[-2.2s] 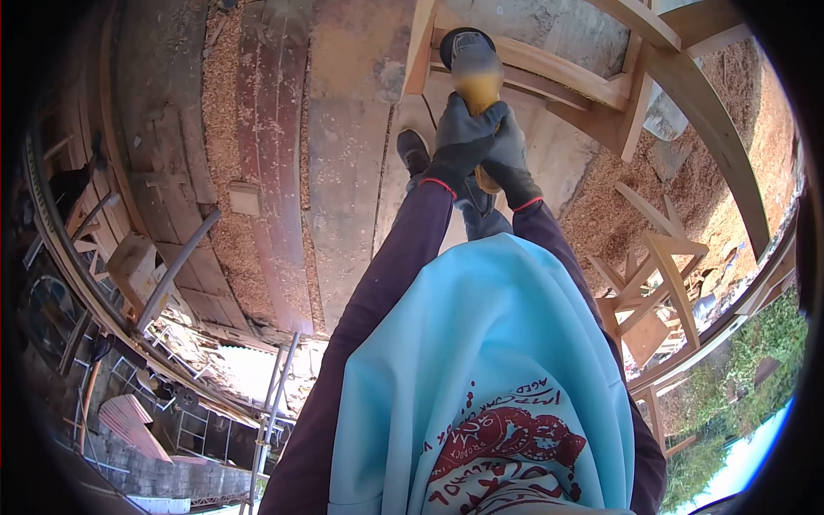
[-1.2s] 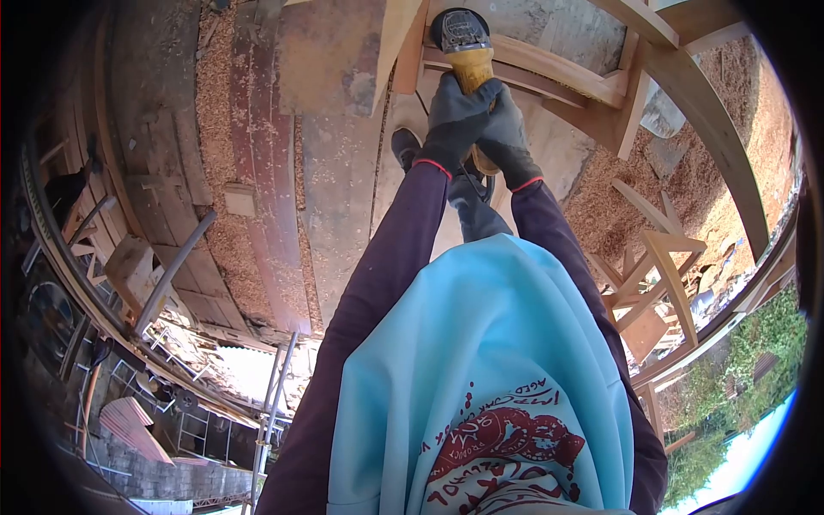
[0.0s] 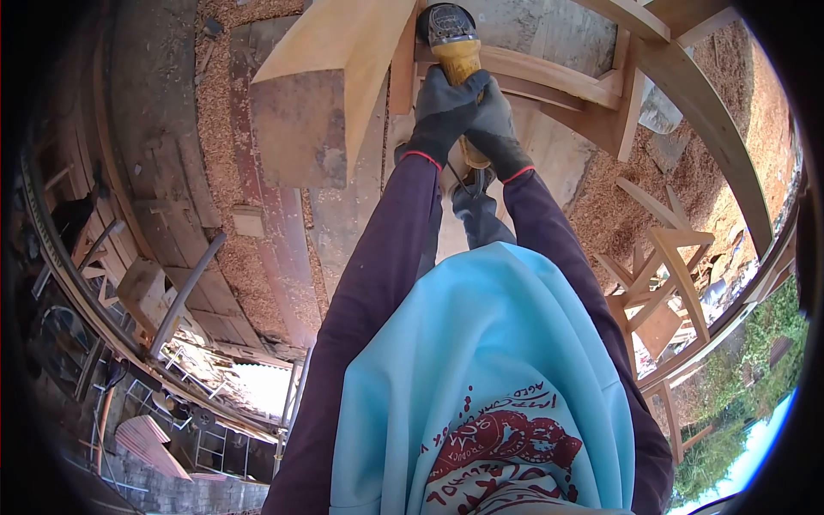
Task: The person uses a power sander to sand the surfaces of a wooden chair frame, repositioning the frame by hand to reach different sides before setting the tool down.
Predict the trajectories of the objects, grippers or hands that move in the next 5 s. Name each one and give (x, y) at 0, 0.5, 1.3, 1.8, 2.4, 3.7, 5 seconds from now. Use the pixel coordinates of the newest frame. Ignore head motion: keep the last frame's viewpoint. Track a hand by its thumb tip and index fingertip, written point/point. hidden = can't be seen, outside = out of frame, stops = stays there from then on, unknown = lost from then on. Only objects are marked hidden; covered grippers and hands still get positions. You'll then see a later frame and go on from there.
yellow power sander: (460, 67) (476, 101) (552, 142) (554, 146) (521, 125) (470, 96) (560, 119)
left hand: (484, 75)/(455, 75) (502, 114)/(471, 110) (450, 96)/(409, 48) (448, 94)/(411, 45) (493, 135)/(465, 117) (486, 109)/(460, 99) (576, 142)/(546, 124)
right hand: (447, 101)/(472, 79) (463, 137)/(486, 120) (525, 167)/(541, 157) (527, 171)/(544, 159) (505, 156)/(523, 137) (450, 128)/(472, 110) (534, 142)/(548, 136)

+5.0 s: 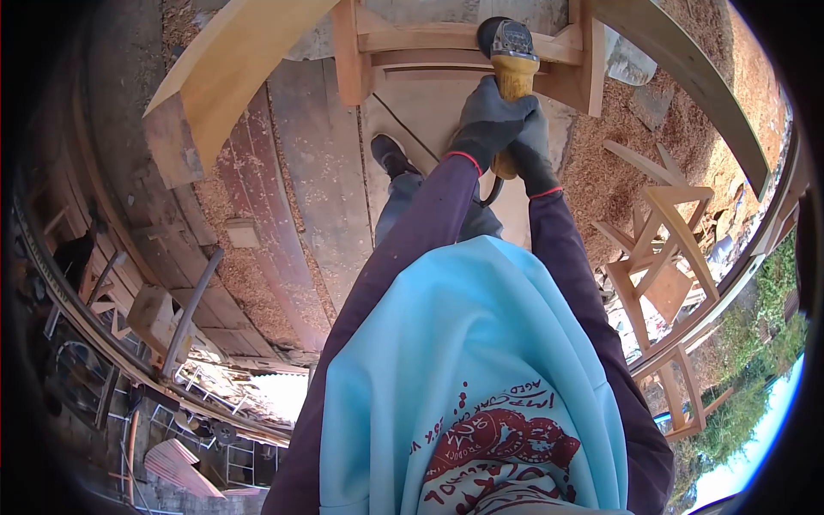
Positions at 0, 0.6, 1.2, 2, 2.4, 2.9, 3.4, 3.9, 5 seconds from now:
yellow power sander: (514, 81) (412, 84) (522, 94) (411, 82) (462, 78) (550, 91) (523, 84) (423, 78) (420, 83)
left hand: (531, 101)/(499, 88) (441, 92)/(418, 89) (544, 114)/(511, 98) (439, 91)/(416, 87) (489, 93)/(461, 85) (571, 113)/(541, 94) (547, 102)/(520, 90) (455, 88)/(431, 85) (447, 92)/(426, 89)
right hand: (491, 110)/(507, 102) (416, 119)/(433, 99) (500, 121)/(517, 113) (412, 115)/(431, 99) (454, 110)/(473, 98) (530, 115)/(546, 111) (507, 111)/(523, 103) (429, 111)/(443, 95) (420, 117)/(440, 100)

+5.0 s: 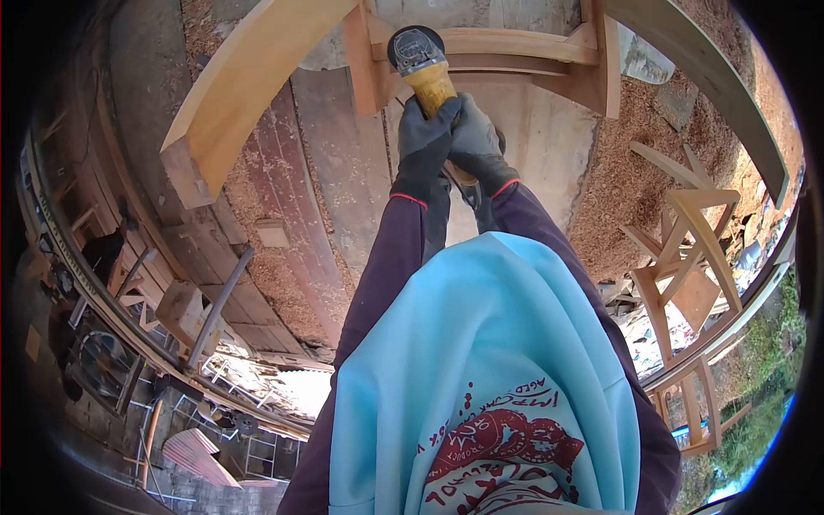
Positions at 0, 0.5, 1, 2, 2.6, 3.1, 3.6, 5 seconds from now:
yellow power sander: (433, 90) (424, 83) (540, 90) (586, 70) (569, 88) (450, 85) (535, 97) (556, 229)
left hand: (458, 99)/(439, 96) (452, 93)/(432, 89) (561, 111)/(534, 95) (606, 91)/(579, 78) (591, 109)/(562, 94) (474, 97)/(454, 93) (545, 114)/(521, 100) (549, 82)/(561, 44)
right hand: (434, 124)/(454, 106) (427, 118)/(448, 99) (526, 119)/(545, 110) (571, 94)/(586, 90) (552, 114)/(568, 106) (453, 118)/(469, 102) (519, 127)/(536, 114) (530, 243)/(545, 234)

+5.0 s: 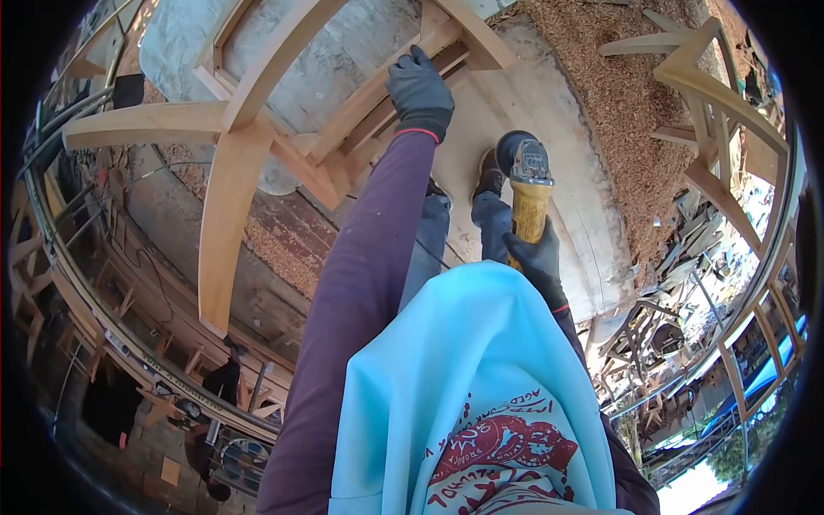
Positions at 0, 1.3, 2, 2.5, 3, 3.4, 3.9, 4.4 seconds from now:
yellow power sander: (529, 206) (535, 202) (513, 205) (537, 205) (494, 160) (441, 69) (443, 64) (437, 56)
left hand: (434, 86)/(414, 49) (345, 158)/(301, 155) (395, 121)/(374, 83) (441, 47)/(446, 18) (421, 116)/(411, 109) (461, 70)/(444, 69) (462, 66)/(448, 67) (455, 58)/(442, 55)
right hand: (507, 235)/(524, 216) (517, 237)/(529, 217) (497, 236)/(512, 215) (515, 233)/(533, 217) (481, 192)/(504, 168) (434, 108)/(458, 90) (434, 102)/(460, 87) (427, 95)/(454, 78)

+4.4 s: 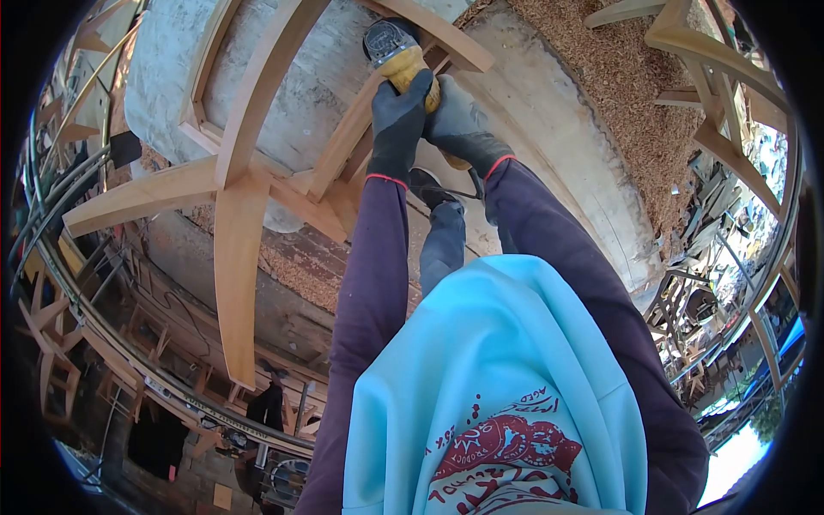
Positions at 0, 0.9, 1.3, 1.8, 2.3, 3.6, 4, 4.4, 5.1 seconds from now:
yellow power sander: (408, 75) (415, 89) (403, 71) (426, 90) (405, 83) (426, 83) (401, 63) (431, 90) (371, 44)
left hand: (427, 74)/(415, 72) (435, 87)/(422, 85) (419, 69)/(412, 68) (445, 92)/(432, 88) (420, 82)/(411, 82) (445, 82)/(431, 82) (420, 61)/(411, 63) (448, 88)/(435, 85) (386, 42)/(383, 46)
right hand: (407, 119)/(433, 93) (417, 131)/(440, 106) (402, 118)/(429, 89) (426, 136)/(450, 106) (407, 129)/(431, 100) (432, 131)/(452, 92) (410, 112)/(429, 75) (437, 134)/(457, 99) (384, 92)/(407, 60)

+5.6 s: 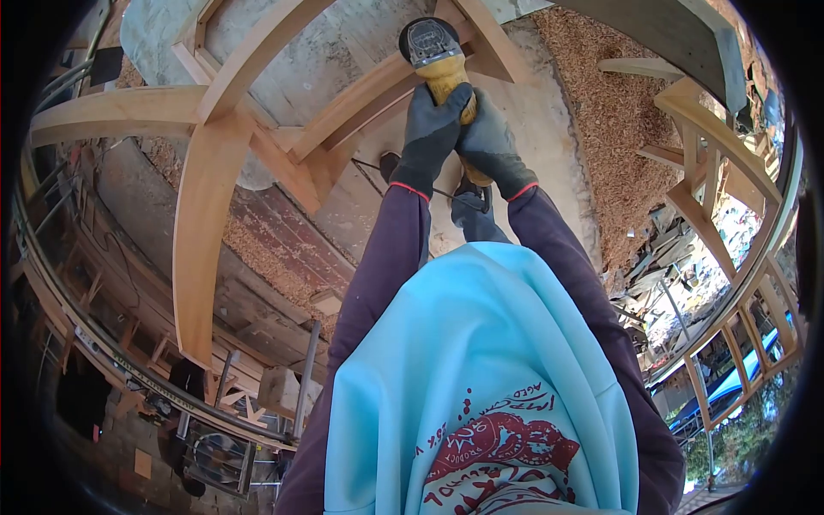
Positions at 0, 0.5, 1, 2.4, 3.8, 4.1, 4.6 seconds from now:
yellow power sander: (447, 81) (438, 89) (403, 114) (404, 188) (308, 202) (342, 255) (348, 228)
left hand: (467, 86)/(453, 80) (457, 92)/(443, 89) (419, 116)/(409, 112) (416, 196)/(399, 182) (314, 203)/(316, 196) (343, 256)/(344, 249) (352, 231)/(350, 227)
right hand: (439, 124)/(465, 99) (437, 134)/(459, 108) (410, 155)/(428, 129) (412, 221)/(420, 192) (334, 225)/(330, 197) (368, 257)/(355, 237) (374, 235)/(359, 214)

